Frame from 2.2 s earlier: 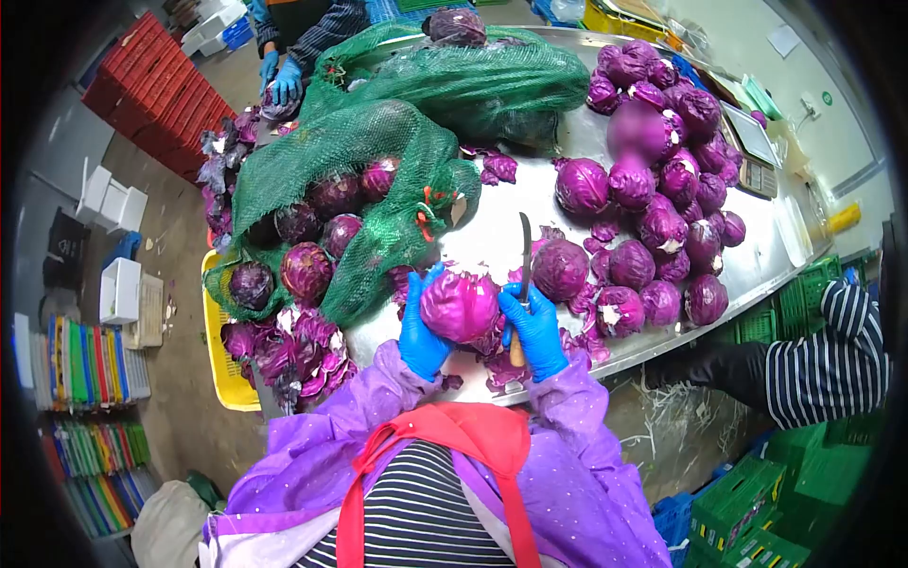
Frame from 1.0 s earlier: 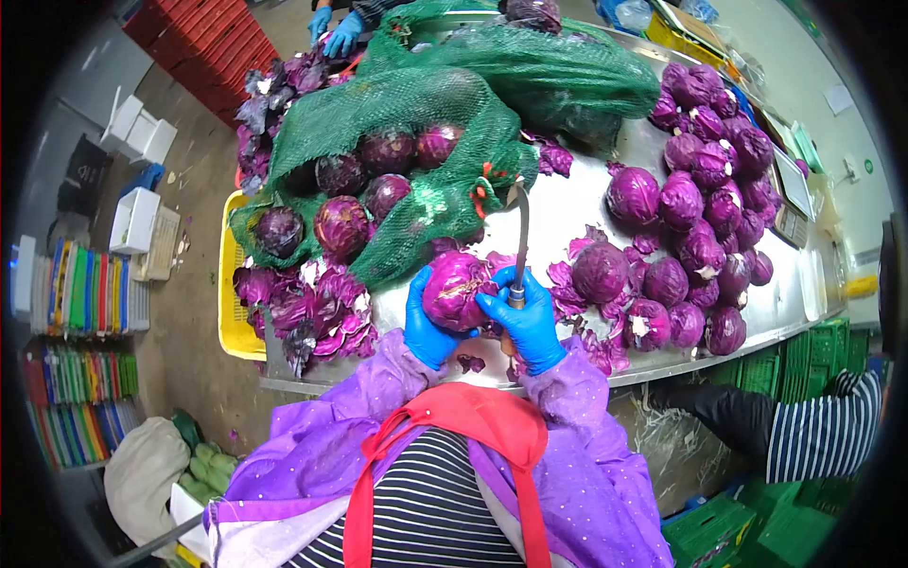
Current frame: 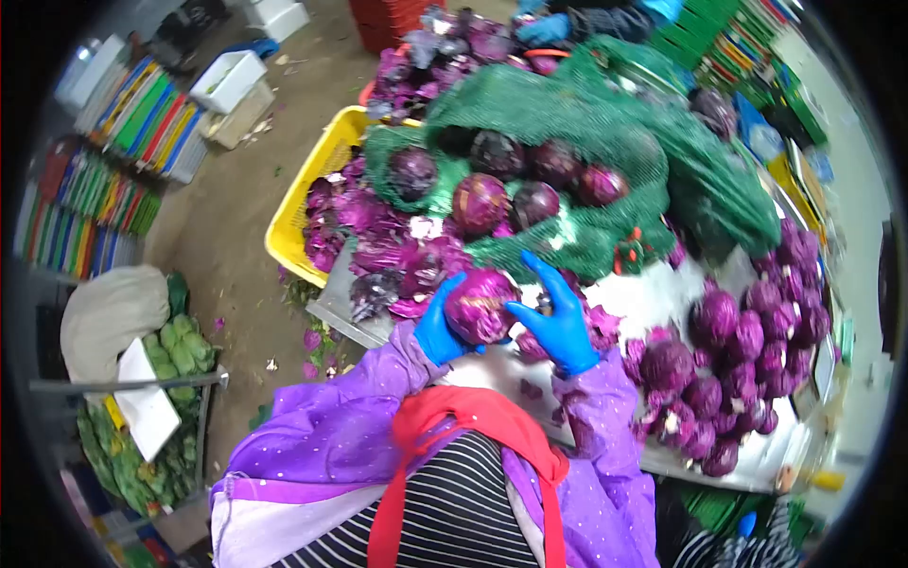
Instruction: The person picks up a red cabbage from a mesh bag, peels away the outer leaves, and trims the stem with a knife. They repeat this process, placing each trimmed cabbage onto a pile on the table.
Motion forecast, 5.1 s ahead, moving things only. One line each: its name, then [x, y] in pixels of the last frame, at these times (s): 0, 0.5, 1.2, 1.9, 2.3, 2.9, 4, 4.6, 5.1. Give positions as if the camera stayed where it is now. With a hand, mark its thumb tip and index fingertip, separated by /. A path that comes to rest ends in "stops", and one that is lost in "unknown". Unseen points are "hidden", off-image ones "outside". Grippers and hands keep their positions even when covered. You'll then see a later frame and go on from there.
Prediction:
bright purple cabbage: [481, 307] [420, 279] [381, 264] hidden hidden hidden hidden hidden hidden
curved knife with wooden handle: [546, 304] [485, 263] [535, 261] [521, 347] [516, 337] [510, 323] [552, 359] [547, 349] [581, 361]
red cabbage with yellowish veins: [480, 204] [480, 204] [480, 204] [485, 205] [445, 223] [428, 292] [523, 332] [522, 333] [506, 346]
bunch of loose cabbage leaves: [556, 319] [556, 319] [556, 319] [556, 319] [560, 325] [480, 298] [451, 286] stops
cabbage stem slice: hidden hidden hidden hidden hidden hidden hidden [562, 337] [597, 342]
left hand: [460, 275]/[495, 275] [387, 252]/[428, 249] [340, 235]/[380, 230] [504, 194]/[488, 161] [454, 218]/[430, 189] [398, 284]/[416, 268] [540, 352]/[527, 302] [536, 356]/[526, 303] [520, 357]/[506, 312]
right hand: [508, 309]/[529, 256] [455, 301]/[468, 247] [505, 283]/[505, 274] [503, 363]/[496, 363] [559, 352]/[556, 349] [513, 303]/[512, 291] [545, 376]/[555, 377] [542, 369]/[549, 354] [570, 359]/[567, 353]

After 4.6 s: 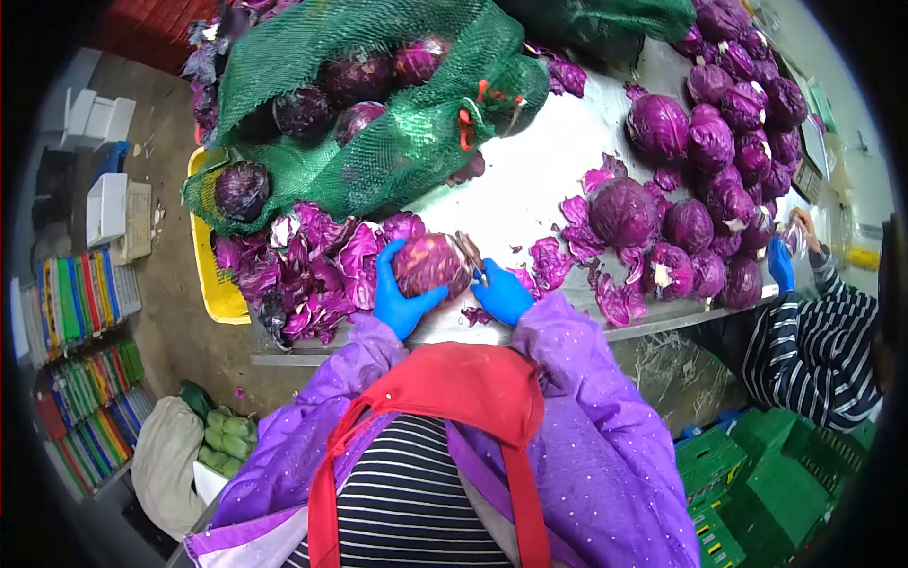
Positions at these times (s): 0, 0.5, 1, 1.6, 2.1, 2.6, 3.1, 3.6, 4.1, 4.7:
curved knife with wooden handle: [472, 264] [511, 261] [466, 251] [492, 254] hidden hidden hidden hidden [468, 232] hidden
red cabbage with yellowish veins: [431, 267] [414, 296] [417, 293] [402, 301] [399, 293] [408, 272] [411, 268] [409, 271] [403, 277] [402, 283]
cabbage stem slice: [470, 251] [504, 242] [504, 242] [504, 242] [504, 242] [504, 242] [504, 242] [504, 242] [504, 242] hidden
purple cabbage leaf: hidden hidden hidden hidden hidden hidden hidden [436, 255] [452, 251] [490, 212]
left hand: [447, 293]/[403, 244] [429, 304]/[389, 265] [427, 299]/[393, 264] [429, 309]/[383, 265] [427, 310]/[372, 267] [429, 285]/[389, 240] [434, 281]/[392, 243] [432, 278]/[393, 241] [422, 287]/[394, 241] [423, 308]/[390, 247]
right hand: [476, 289]/[478, 266] [495, 268]/[492, 259] [459, 249]/[450, 244] [476, 258]/[480, 254] [437, 283]/[445, 251] [442, 261]/[446, 240] [441, 261]/[443, 234] [441, 261]/[443, 235] [473, 237]/[465, 236] [493, 237]/[514, 196]

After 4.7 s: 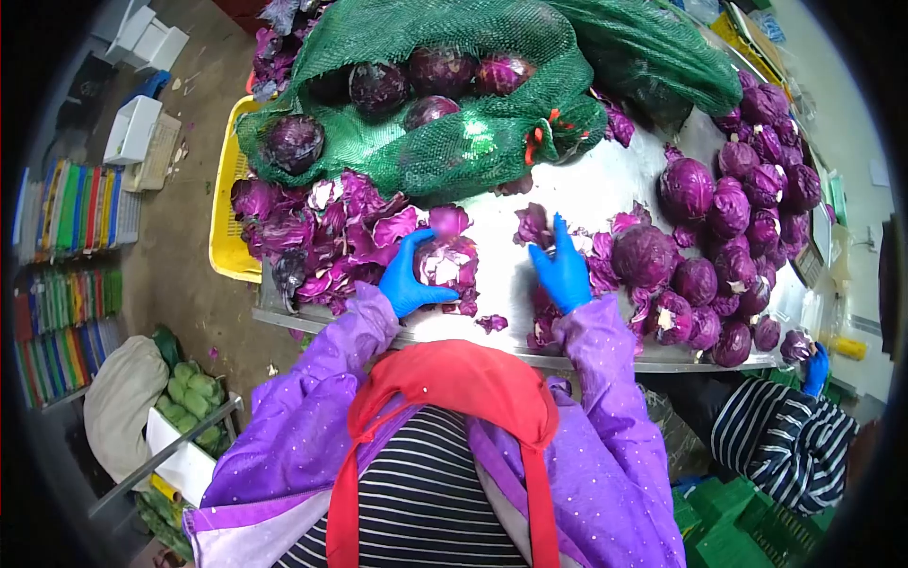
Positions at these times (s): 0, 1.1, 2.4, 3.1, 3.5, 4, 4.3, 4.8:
red cabbage with yellowish veins: [447, 267] [459, 263] [472, 255] [472, 256] [480, 256] [460, 262] [467, 264] [458, 274]
purple cabbage leaf: [533, 226] [499, 208] stops
left hand: [455, 298]/[435, 234] [466, 278]/[451, 232] [485, 280]/[459, 221] [487, 280]/[457, 220] [492, 279]/[468, 217] [480, 289]/[447, 232] [481, 292]/[456, 235] [465, 312]/[475, 250]
right hand: [532, 249]/[557, 217] [490, 249]/[490, 229] [501, 260]/[512, 238] [497, 259]/[506, 236] [521, 242]/[515, 242] [529, 259]/[537, 243] [480, 261]/[490, 232] [494, 242]/[497, 227]

